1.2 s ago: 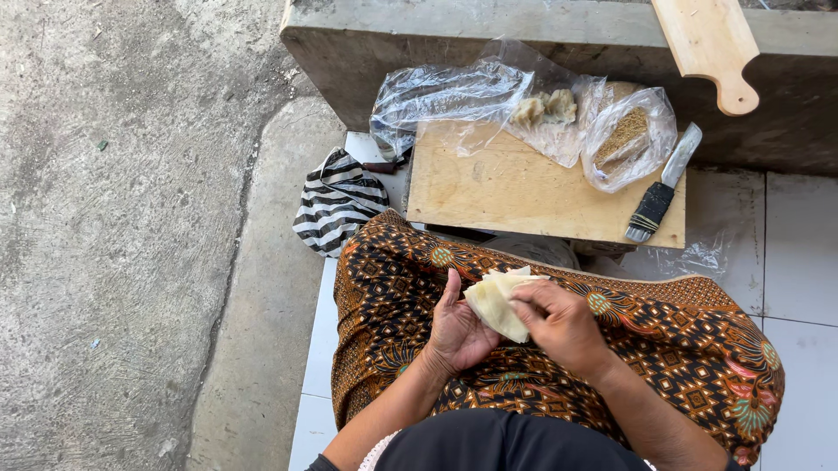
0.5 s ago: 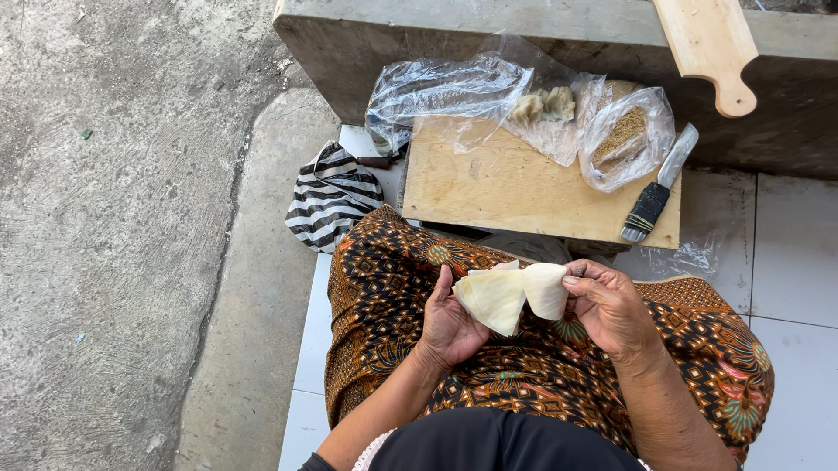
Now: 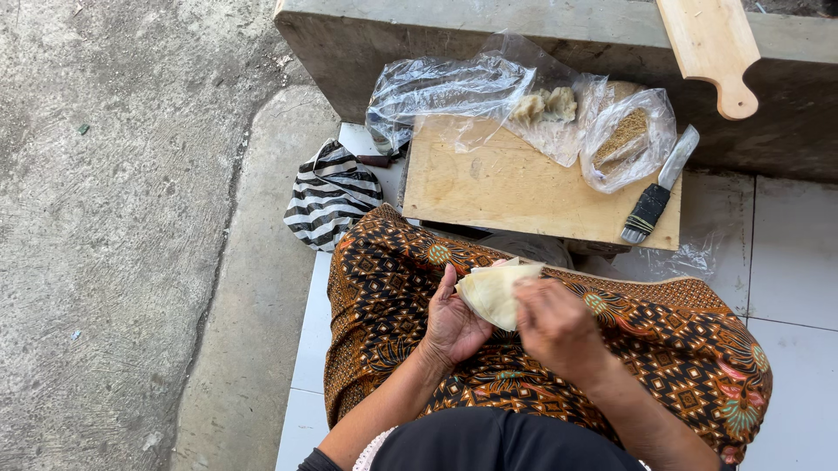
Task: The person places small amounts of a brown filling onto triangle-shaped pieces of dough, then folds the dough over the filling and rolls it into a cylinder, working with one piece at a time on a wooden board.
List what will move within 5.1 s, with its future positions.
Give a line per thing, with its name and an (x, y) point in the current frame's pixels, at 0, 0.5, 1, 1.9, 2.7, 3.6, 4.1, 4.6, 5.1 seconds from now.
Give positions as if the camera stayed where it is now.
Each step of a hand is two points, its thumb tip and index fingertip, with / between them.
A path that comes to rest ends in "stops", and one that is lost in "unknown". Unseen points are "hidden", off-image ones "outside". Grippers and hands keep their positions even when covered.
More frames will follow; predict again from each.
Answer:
stack of triangular dough wrappers: (496, 292) (494, 286) (494, 287) (514, 277) (472, 212) (439, 187) stops
left hand: (447, 263)/(505, 263) (448, 266)/(506, 263) (452, 268)/(518, 273) (520, 308)/(495, 258) (459, 221)/(440, 180) (423, 184)/(419, 175) (423, 181)/(417, 177) (423, 180)/(416, 177) (424, 168)/(417, 161)
right hand: (522, 302)/(521, 290) (484, 318)/(498, 288) (491, 316)/(502, 282) (510, 292)/(505, 277) (493, 229)/(490, 214) (458, 199)/(460, 194) (449, 206)/(452, 200) (444, 210)/(443, 200) (515, 186)/(513, 181)

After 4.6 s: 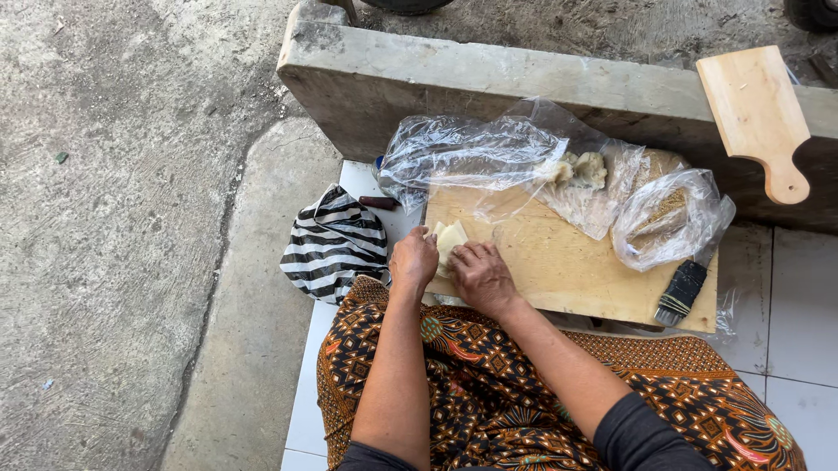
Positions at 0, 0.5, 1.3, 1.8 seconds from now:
single triangular dough wrapper: hidden (521, 232) (528, 268) (523, 265)
left hand: (434, 236)/(424, 229) (436, 228)/(427, 216) (515, 295)/(517, 290) (518, 301)/(518, 287)
right hand: (455, 271)/(455, 260) (535, 253)/(533, 248) (569, 220)/(556, 200) (545, 274)/(523, 239)

